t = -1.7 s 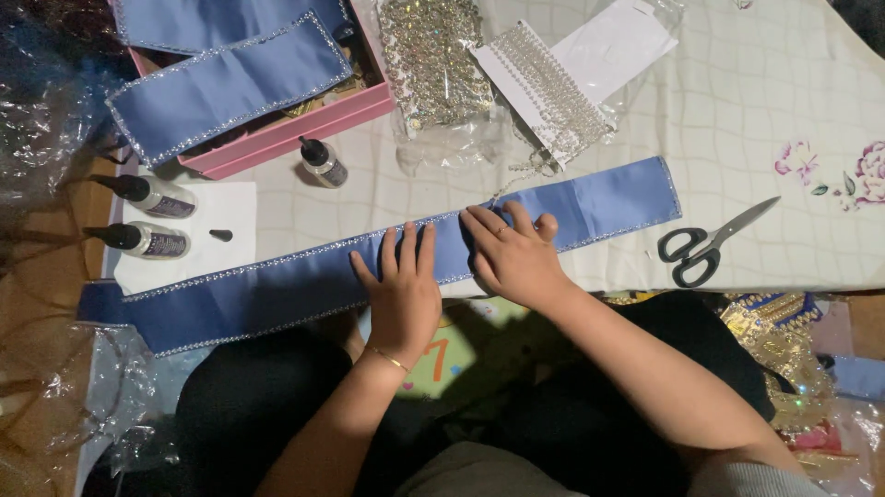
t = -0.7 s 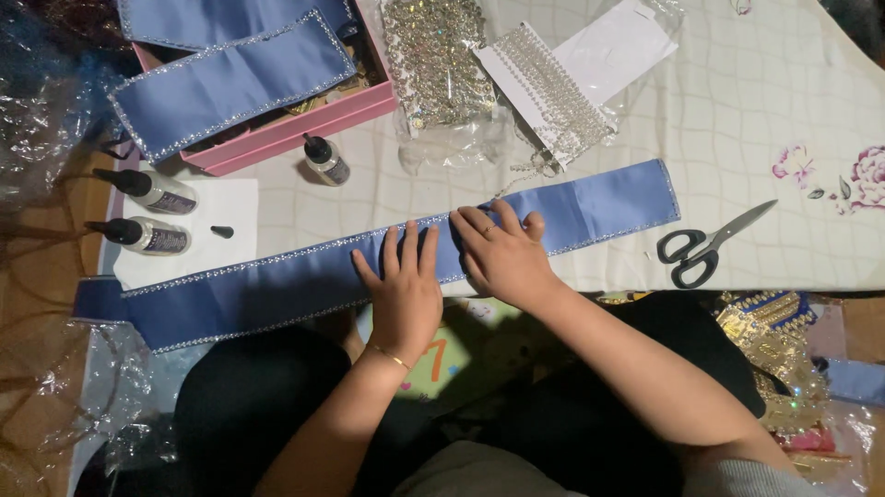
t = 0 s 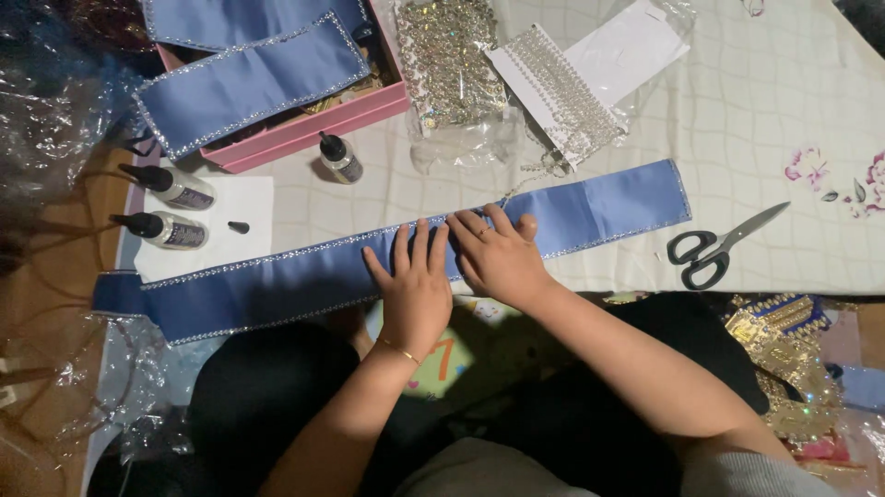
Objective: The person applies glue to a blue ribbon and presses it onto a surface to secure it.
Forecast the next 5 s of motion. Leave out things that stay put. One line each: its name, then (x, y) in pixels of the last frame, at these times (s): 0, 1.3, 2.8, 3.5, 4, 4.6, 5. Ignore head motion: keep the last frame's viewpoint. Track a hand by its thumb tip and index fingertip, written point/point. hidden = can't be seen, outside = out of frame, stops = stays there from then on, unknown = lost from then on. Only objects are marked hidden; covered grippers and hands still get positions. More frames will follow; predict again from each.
long blue satin ribbon: (393, 266) (393, 266) (407, 246) (408, 251) (403, 258) (383, 255) (379, 249)
left hand: (437, 270)/(445, 224) (408, 273)/(408, 217) (481, 290)/(464, 252) (470, 283)/(472, 278) (465, 292)/(472, 271) (457, 308)/(442, 270) (445, 243)/(429, 216)
right hand: (465, 249)/(450, 219) (438, 254)/(419, 231) (516, 261)/(511, 228) (524, 246)/(511, 234) (494, 260)/(487, 255) (475, 282)/(466, 275) (469, 282)/(462, 276)

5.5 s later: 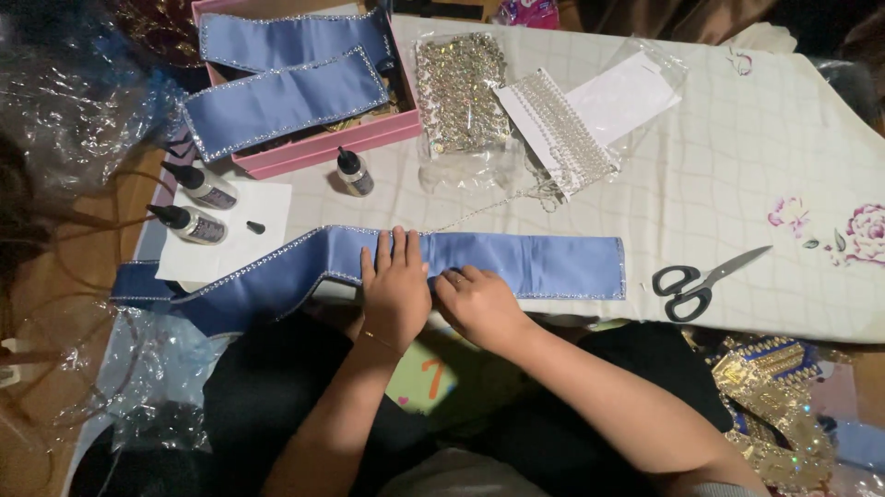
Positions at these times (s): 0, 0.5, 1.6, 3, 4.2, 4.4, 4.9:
right hand: (440, 293)/(441, 283) (493, 220)/(478, 208) (471, 237)/(490, 234) (470, 226)/(490, 231) stops

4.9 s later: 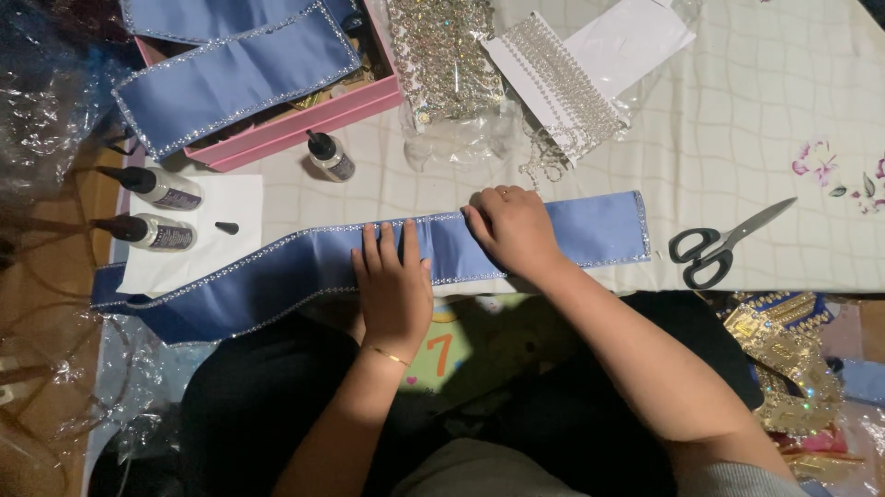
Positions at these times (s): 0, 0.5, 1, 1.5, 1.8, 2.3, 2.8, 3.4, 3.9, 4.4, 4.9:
left hand: (427, 261)/(409, 220) (428, 262)/(409, 223) (427, 265)/(410, 220) (425, 267)/(404, 214) (425, 266)/(404, 214) (425, 259)/(425, 219) (432, 259)/(425, 220) (432, 271)/(443, 225) (433, 271)/(443, 224) (429, 268)/(429, 222) (429, 268)/(427, 220)

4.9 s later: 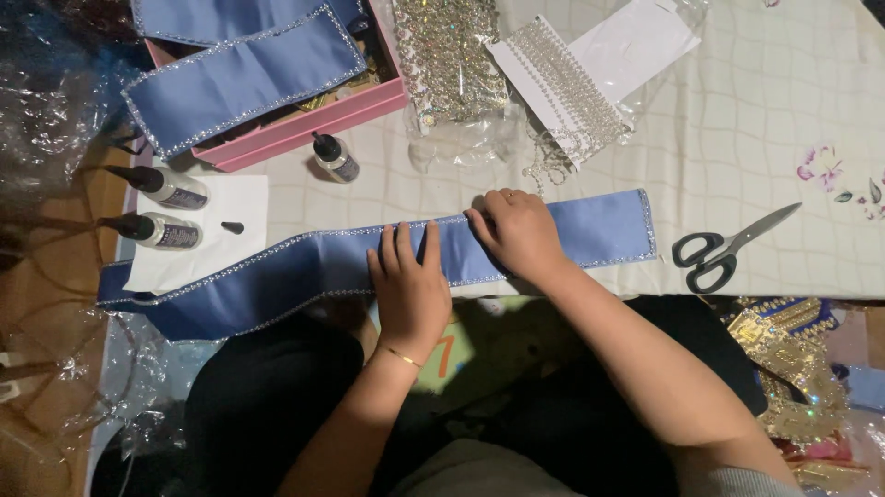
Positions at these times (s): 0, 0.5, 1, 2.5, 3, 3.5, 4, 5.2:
glue bottle with black nozzle: (335, 159) (335, 159) (335, 159) (335, 159) (335, 159) (335, 159) (430, 149) (480, 215)
thin silver rhinestone chain: (470, 213) (468, 213) (465, 210) (495, 199) (432, 137) (412, 180) stops
left hand: (433, 269)/(431, 221) (432, 267)/(432, 222) (433, 270)/(440, 222) (446, 256)/(445, 226) (414, 267)/(415, 197) (405, 259)/(406, 234) (406, 263)/(409, 235) (410, 220)/(409, 219)
right hand: (471, 212)/(492, 217) (467, 211)/(490, 215) (468, 212)/(485, 213) (510, 208)/(520, 202) (435, 152)/(436, 138) (355, 194)/(347, 146) (404, 195)/(414, 133) (470, 232)/(482, 198)

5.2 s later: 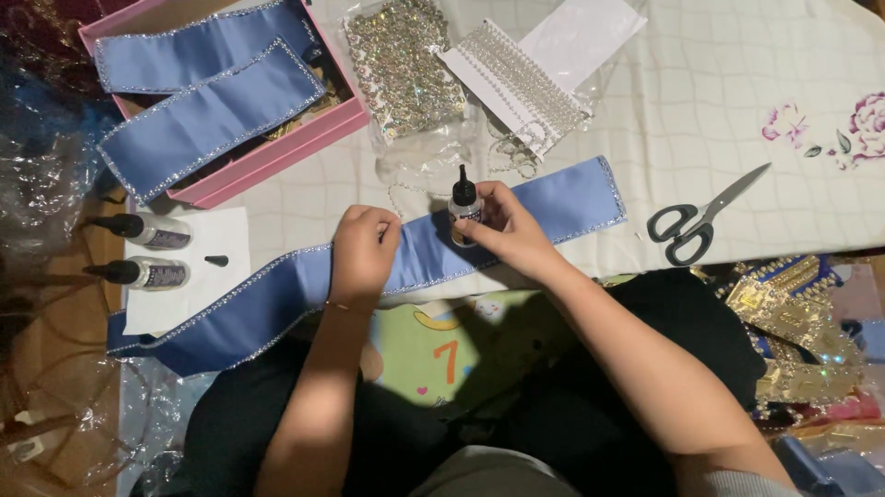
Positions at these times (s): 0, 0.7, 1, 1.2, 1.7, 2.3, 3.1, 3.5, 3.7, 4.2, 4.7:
glue bottle with black nozzle: (466, 214) (469, 211) (468, 211) (466, 213) (465, 213) (464, 213) (461, 174) (460, 165) (455, 166) (417, 183) (409, 194)
right hand: (452, 230)/(461, 196) (461, 219)/(464, 191) (459, 220)/(463, 191) (455, 223)/(459, 195) (455, 225)/(460, 195) (456, 226)/(459, 196) (461, 198)/(465, 167) (467, 177)/(477, 154) (448, 180)/(471, 150) (403, 200)/(418, 155) (385, 217)/(399, 168)

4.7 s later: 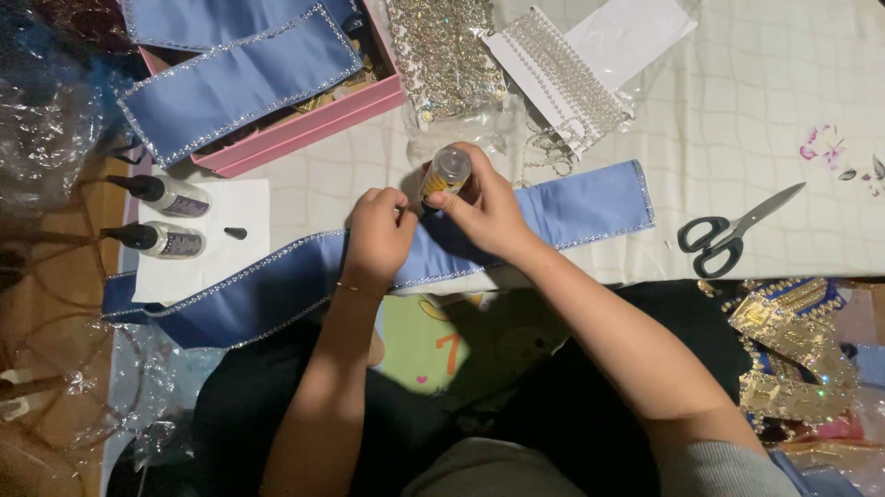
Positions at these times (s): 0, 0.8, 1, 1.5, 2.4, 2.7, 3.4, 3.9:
left hand: (409, 214)/(405, 208) (420, 195)/(418, 171) (402, 197)/(408, 183) (406, 227)/(405, 208) (403, 223)/(408, 215) stops

